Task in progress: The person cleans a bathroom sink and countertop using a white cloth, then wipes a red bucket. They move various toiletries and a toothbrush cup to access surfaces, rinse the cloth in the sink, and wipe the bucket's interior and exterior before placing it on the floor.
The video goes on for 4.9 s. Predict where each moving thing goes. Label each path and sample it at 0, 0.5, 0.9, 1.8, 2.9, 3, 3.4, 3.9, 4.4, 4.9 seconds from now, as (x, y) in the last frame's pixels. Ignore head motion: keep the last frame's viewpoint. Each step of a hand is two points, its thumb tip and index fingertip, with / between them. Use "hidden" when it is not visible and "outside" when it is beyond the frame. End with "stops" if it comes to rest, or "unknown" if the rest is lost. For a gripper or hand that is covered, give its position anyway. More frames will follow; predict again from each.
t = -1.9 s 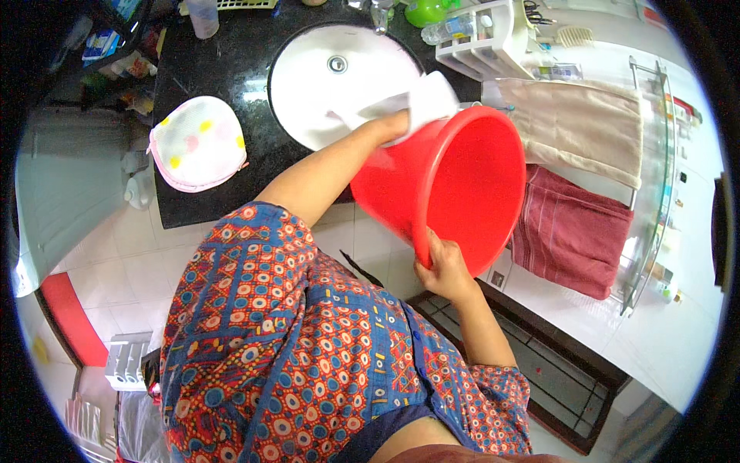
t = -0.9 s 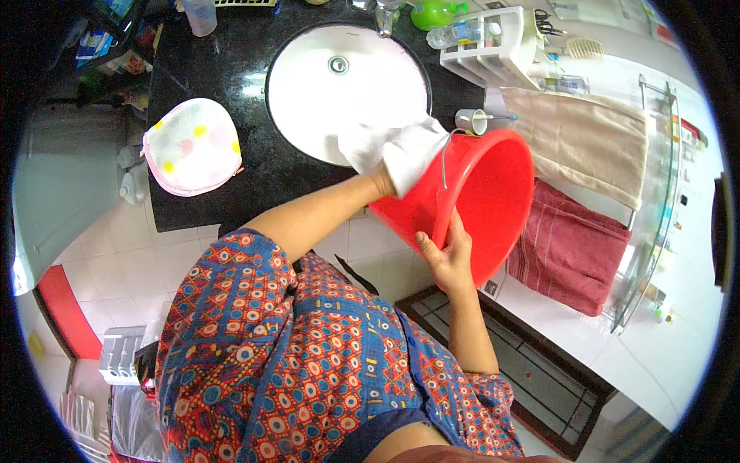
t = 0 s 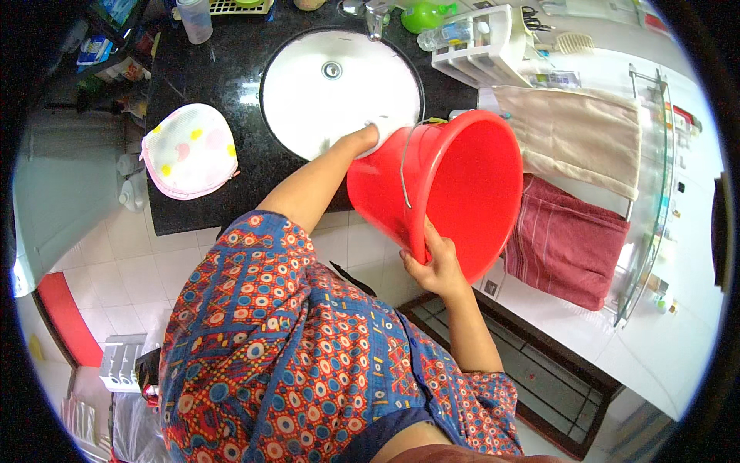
red plastic bucket: (439, 194) (434, 176) (456, 199) (445, 209) (435, 212) (434, 213) (450, 203) (492, 206) (493, 195) (388, 159)
white cleaning cloth: (382, 130) (360, 76) (416, 167) (468, 127) (414, 136) (404, 143) (336, 166) (335, 184) (245, 199) (108, 174)
left hand: (405, 124)/(408, 133) (387, 99)/(400, 92) (412, 175)/(431, 124) (474, 111)/(475, 119) (426, 152)/(433, 156) (416, 148)/(421, 156) (356, 149)/(370, 150) (357, 130)/(368, 134) (233, 119)/(249, 107) (110, 143)/(135, 113)
right hand: (405, 255)/(418, 206) (423, 279)/(412, 235) (374, 253)/(384, 236) (384, 267)/(390, 241) (403, 264)/(406, 238) (404, 266)/(407, 239) (401, 276)/(403, 250) (456, 299)/(461, 285) (473, 282)/(485, 273) (432, 192)/(417, 181)

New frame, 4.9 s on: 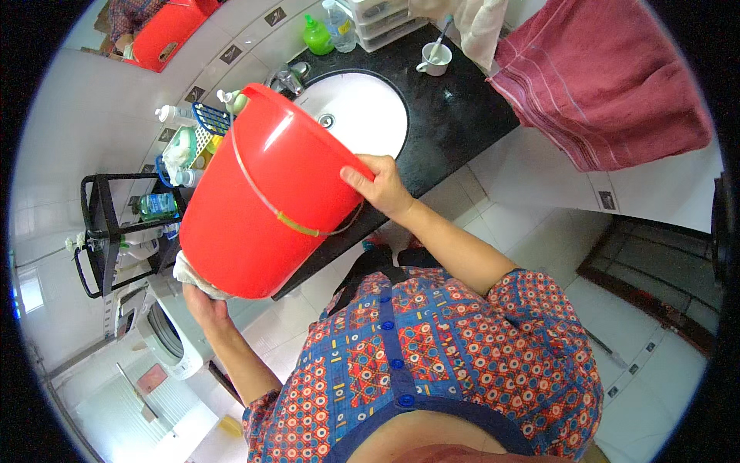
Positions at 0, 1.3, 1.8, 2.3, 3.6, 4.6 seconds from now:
red plastic bucket: (272, 191) (283, 174) (289, 172) (315, 153) (412, 189) (461, 186)
white cleaning cloth: (194, 275) (186, 243) (188, 237) (183, 219) (337, 133) (352, 154)
left hand: (186, 264)/(193, 247) (157, 240)/(173, 212) (166, 230)/(179, 205) (154, 233)/(159, 202) (387, 126)/(379, 115) (368, 163)/(375, 147)
right hand: (341, 173)/(340, 172) (375, 139)/(359, 141) (385, 137)/(370, 139) (399, 120)/(387, 119) (452, 161)/(447, 146) (534, 171)/(531, 164)

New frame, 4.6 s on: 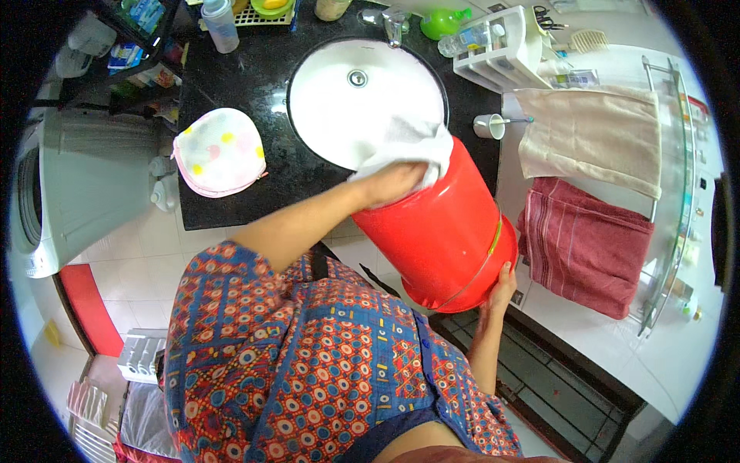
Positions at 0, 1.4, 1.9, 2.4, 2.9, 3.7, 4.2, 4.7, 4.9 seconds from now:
red plastic bucket: (442, 229) (438, 210) (443, 201) (454, 209) (451, 195) (457, 191) (454, 202) (455, 187) (454, 186)
white cleaning cloth: (410, 150) (390, 126) (351, 154) (410, 138) (390, 134) (369, 140) (454, 129) (426, 95) (353, 127)
left hand: (425, 174)/(433, 163) (412, 110)/(417, 120) (365, 139)/(378, 141) (447, 167)/(462, 138) (390, 154)/(396, 135) (383, 146)/(388, 151) (492, 195)/(498, 170) (417, 97)/(423, 100) (347, 107)/(361, 109)
right hand: (508, 261)/(504, 253) (513, 248)/(509, 243) (514, 248)/(512, 243) (506, 253)/(507, 246) (510, 236)/(508, 230) (516, 239)/(515, 232) (511, 235)/(509, 232) (518, 232)/(515, 226) (520, 232)/(519, 224)

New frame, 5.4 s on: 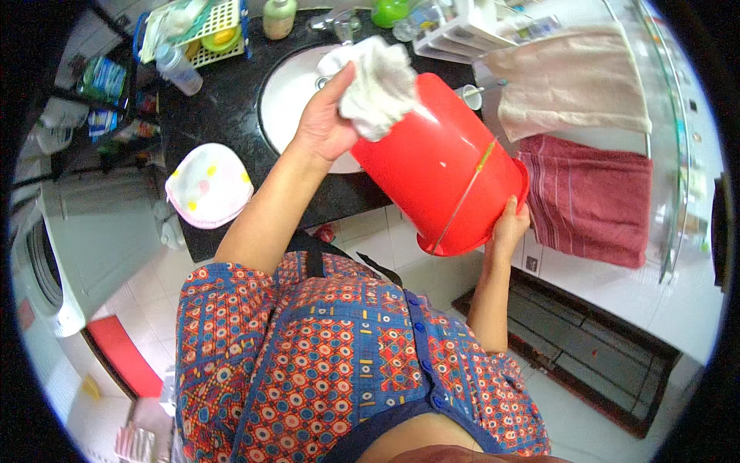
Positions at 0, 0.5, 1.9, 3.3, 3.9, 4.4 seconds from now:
red plastic bucket: (443, 168) (443, 177) (433, 159) (414, 183) (436, 150) (424, 156)
white cleaning cloth: (373, 87) (436, 122) (408, 103) (385, 179) (455, 155) (443, 171)
left hand: (348, 61)/(376, 55) (402, 124)/(391, 82) (421, 82)/(410, 91) (386, 202)/(402, 172) (504, 144)/(500, 121) (484, 166)/(494, 151)
right hand: (512, 197)/(510, 190) (504, 194)/(501, 192) (493, 190)/(485, 195) (491, 172)/(483, 172) (464, 213)/(472, 203) (455, 220)/(463, 209)

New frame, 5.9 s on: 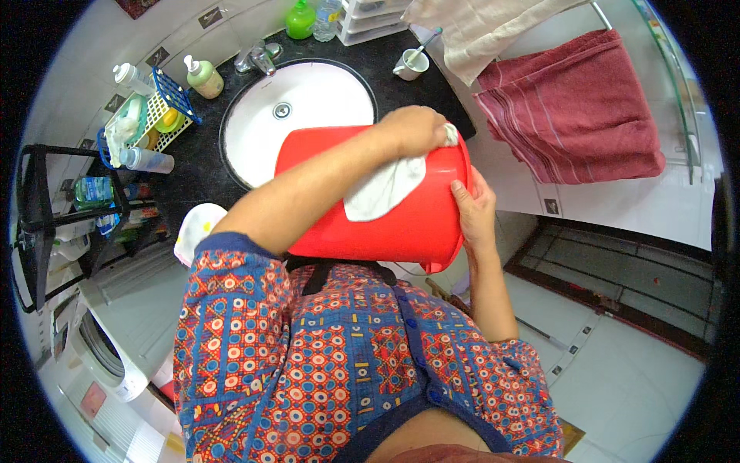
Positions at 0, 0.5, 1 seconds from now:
white cleaning cloth: (387, 185) (401, 162) (396, 195)
left hand: (444, 136)/(437, 133) (449, 130)/(439, 127) (460, 162)/(462, 157)

